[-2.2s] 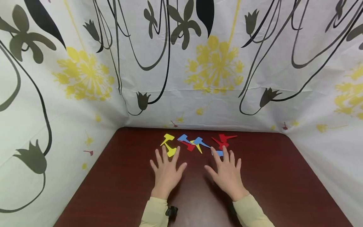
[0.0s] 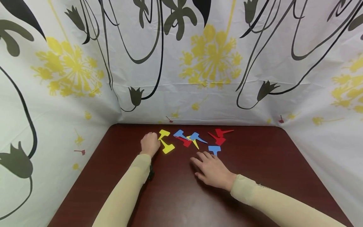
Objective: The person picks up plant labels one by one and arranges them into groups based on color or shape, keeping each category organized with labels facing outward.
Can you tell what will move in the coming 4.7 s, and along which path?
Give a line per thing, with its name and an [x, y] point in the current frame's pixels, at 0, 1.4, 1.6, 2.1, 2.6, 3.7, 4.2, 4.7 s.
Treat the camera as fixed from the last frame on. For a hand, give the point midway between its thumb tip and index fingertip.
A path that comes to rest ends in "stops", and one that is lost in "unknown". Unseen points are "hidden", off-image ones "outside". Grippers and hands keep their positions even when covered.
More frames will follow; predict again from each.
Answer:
yellow plant label: [163, 134] [142, 146] [141, 150] [140, 158] [140, 163] stops
left hand: [160, 143] [135, 156] [136, 161] [135, 170] [136, 177] [137, 166] [140, 170] [140, 171]
right hand: [196, 166] [191, 164] [191, 164] [191, 164] [185, 169] [180, 168] [178, 153] [170, 143]

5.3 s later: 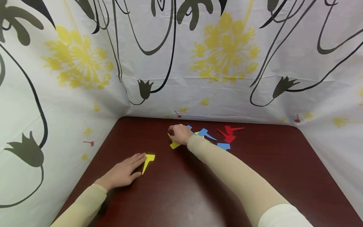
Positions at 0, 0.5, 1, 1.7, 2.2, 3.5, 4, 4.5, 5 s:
yellow plant label: [174, 144] [174, 143] hidden hidden [171, 150] [164, 159] [161, 159] [159, 158] [164, 159]
right hand: [172, 134] [170, 135] [172, 138] [174, 142] [174, 161] [169, 166] [166, 167] [164, 167] [169, 160]

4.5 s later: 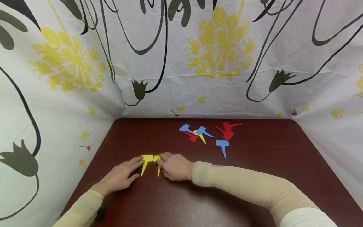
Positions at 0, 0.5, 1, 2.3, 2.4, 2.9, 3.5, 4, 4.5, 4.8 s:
yellow plant label: [200, 135] [200, 135] [200, 135] [199, 134] [199, 134] [198, 135] [199, 139] [186, 142] [177, 151] [173, 155]
left hand: [145, 168] [147, 165] [157, 166] [162, 170] stops
right hand: [163, 168] [168, 161] [187, 148] [210, 144] [210, 144] [210, 138] [206, 137] [197, 141] [186, 152] [181, 158]

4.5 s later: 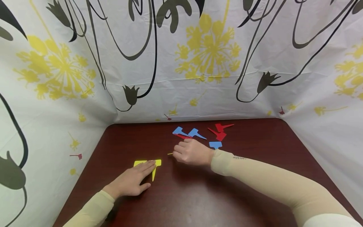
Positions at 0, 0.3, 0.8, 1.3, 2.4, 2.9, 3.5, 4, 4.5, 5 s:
yellow plant label: [171, 154] [167, 158] [168, 161] [168, 163] [166, 162] [169, 163] stops
right hand: [179, 154] [175, 161] [175, 174] [174, 178] [171, 172] [173, 166] [177, 140] [181, 134] [183, 133] [185, 137]

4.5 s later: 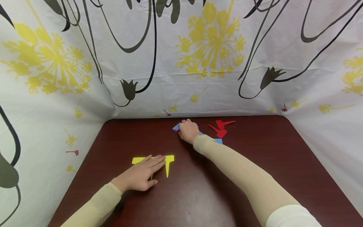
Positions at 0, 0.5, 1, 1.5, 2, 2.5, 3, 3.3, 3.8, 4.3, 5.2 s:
red plant label: hidden hidden hidden hidden [179, 131] [178, 143] [177, 155] [179, 155] [180, 156] [179, 158] [180, 161]
right hand: [183, 130] [185, 134] [186, 133] [184, 132] [184, 133] [183, 150] [186, 162] [187, 164] [188, 166] [187, 167] [185, 160]

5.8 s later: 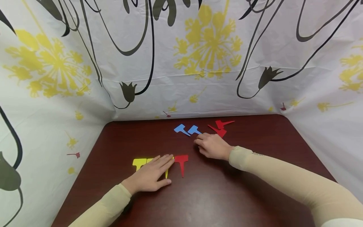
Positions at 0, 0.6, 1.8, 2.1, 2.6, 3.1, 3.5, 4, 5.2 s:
red plant label: [221, 124] [221, 124] [222, 124] [220, 123] [220, 123] [219, 122] [214, 127] [205, 134] [194, 158]
right hand: [200, 146] [223, 128] [235, 125] [233, 125] [230, 123] [230, 125] [221, 129] [213, 138] [201, 166]

